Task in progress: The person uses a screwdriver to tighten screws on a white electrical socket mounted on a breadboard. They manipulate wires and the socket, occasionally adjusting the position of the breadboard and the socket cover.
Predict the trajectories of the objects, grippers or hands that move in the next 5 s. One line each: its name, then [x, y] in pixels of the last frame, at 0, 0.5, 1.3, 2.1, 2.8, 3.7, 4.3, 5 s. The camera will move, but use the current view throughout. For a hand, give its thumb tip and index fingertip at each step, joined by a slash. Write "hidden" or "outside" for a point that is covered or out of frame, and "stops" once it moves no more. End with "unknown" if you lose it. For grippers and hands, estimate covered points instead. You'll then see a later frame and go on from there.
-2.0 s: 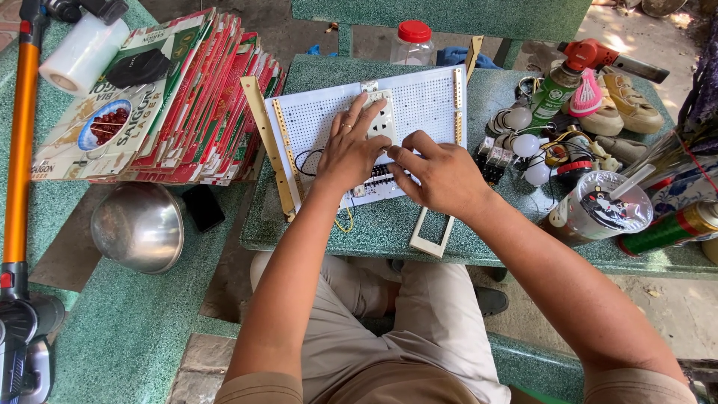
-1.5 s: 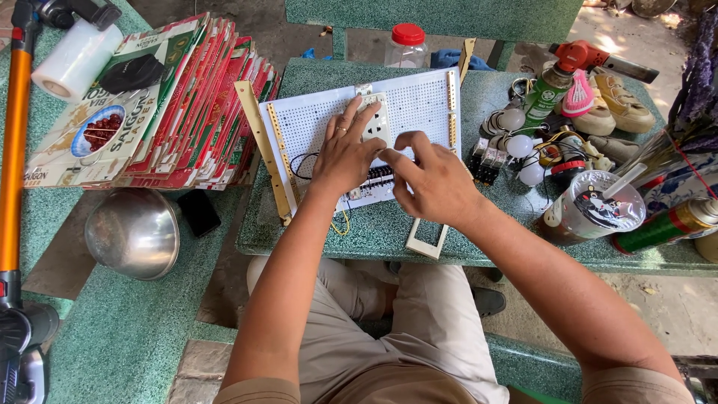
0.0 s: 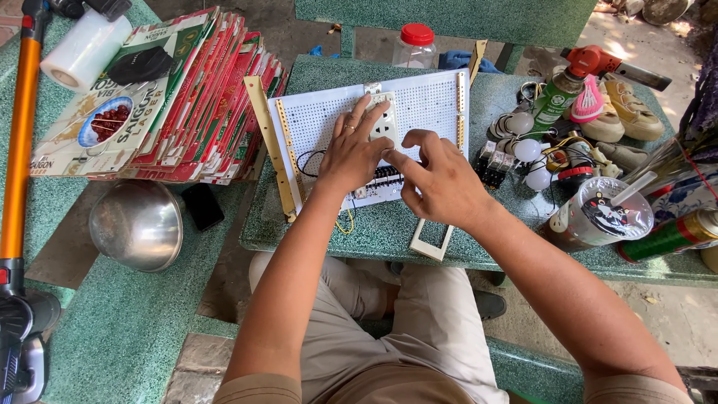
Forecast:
left hand: [388, 153]/[390, 151] [387, 154]/[390, 153] [388, 155]/[389, 153] [383, 145]/[382, 148] [381, 150]/[376, 150] stops
right hand: [407, 173]/[391, 154] [407, 171]/[396, 159] [407, 173]/[401, 161] [501, 208]/[503, 202] [510, 211]/[511, 203] stops

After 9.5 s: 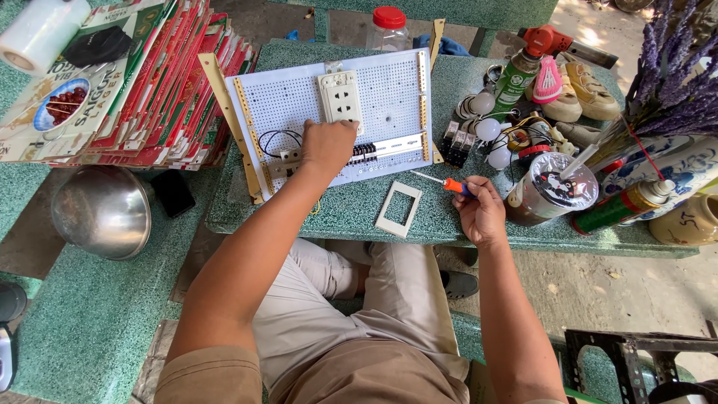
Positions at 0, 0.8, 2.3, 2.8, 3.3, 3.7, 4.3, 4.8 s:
screwdriver with orange and blue handle: [453, 185] [452, 185] [450, 185] [382, 94] [357, 96] [356, 94] [349, 86] [343, 80]
left hand: [354, 127]/[340, 138] [353, 130]/[340, 135] [358, 151]/[361, 140] [346, 111]/[336, 74] stops
right hand: [470, 185]/[470, 179] [470, 185]/[470, 179] [468, 185]/[468, 181] [393, 106]/[392, 98] [366, 106]/[362, 103] [363, 103]/[358, 101] [340, 86]/[327, 75] [352, 83]/[337, 64]

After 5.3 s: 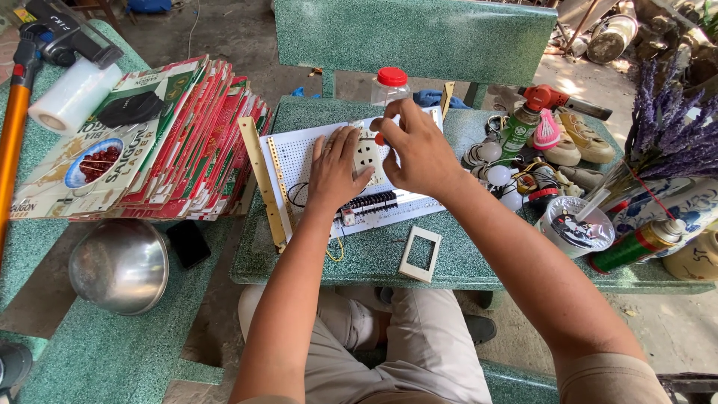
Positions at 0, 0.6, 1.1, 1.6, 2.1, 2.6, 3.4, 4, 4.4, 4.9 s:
screwdriver with orange and blue handle: [380, 138] [380, 139] [379, 141] [381, 142] [383, 140] [380, 163] [383, 178] [384, 149] [382, 142] [380, 138]
left hand: [374, 168]/[358, 131] [379, 189]/[360, 127] stops
right hand: [388, 146]/[379, 130] [388, 148]/[377, 134] [389, 150]/[379, 137] [390, 152]/[378, 137] [386, 151]/[381, 137] [387, 172]/[382, 169] [386, 188]/[382, 188] [393, 149]/[386, 151] [384, 142]/[382, 124] [384, 138]/[374, 119]

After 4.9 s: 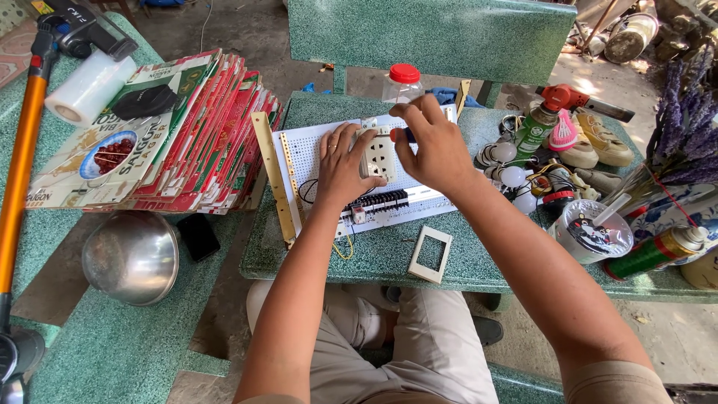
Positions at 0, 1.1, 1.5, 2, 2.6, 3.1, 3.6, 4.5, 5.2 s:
right hand: [399, 134]/[390, 115] [403, 139]/[390, 121] [403, 138]/[390, 125] [401, 145]/[391, 134] [398, 138]/[390, 128] [405, 141]/[389, 122] [408, 142]/[398, 123] [403, 146]/[393, 124] [401, 143]/[387, 125]

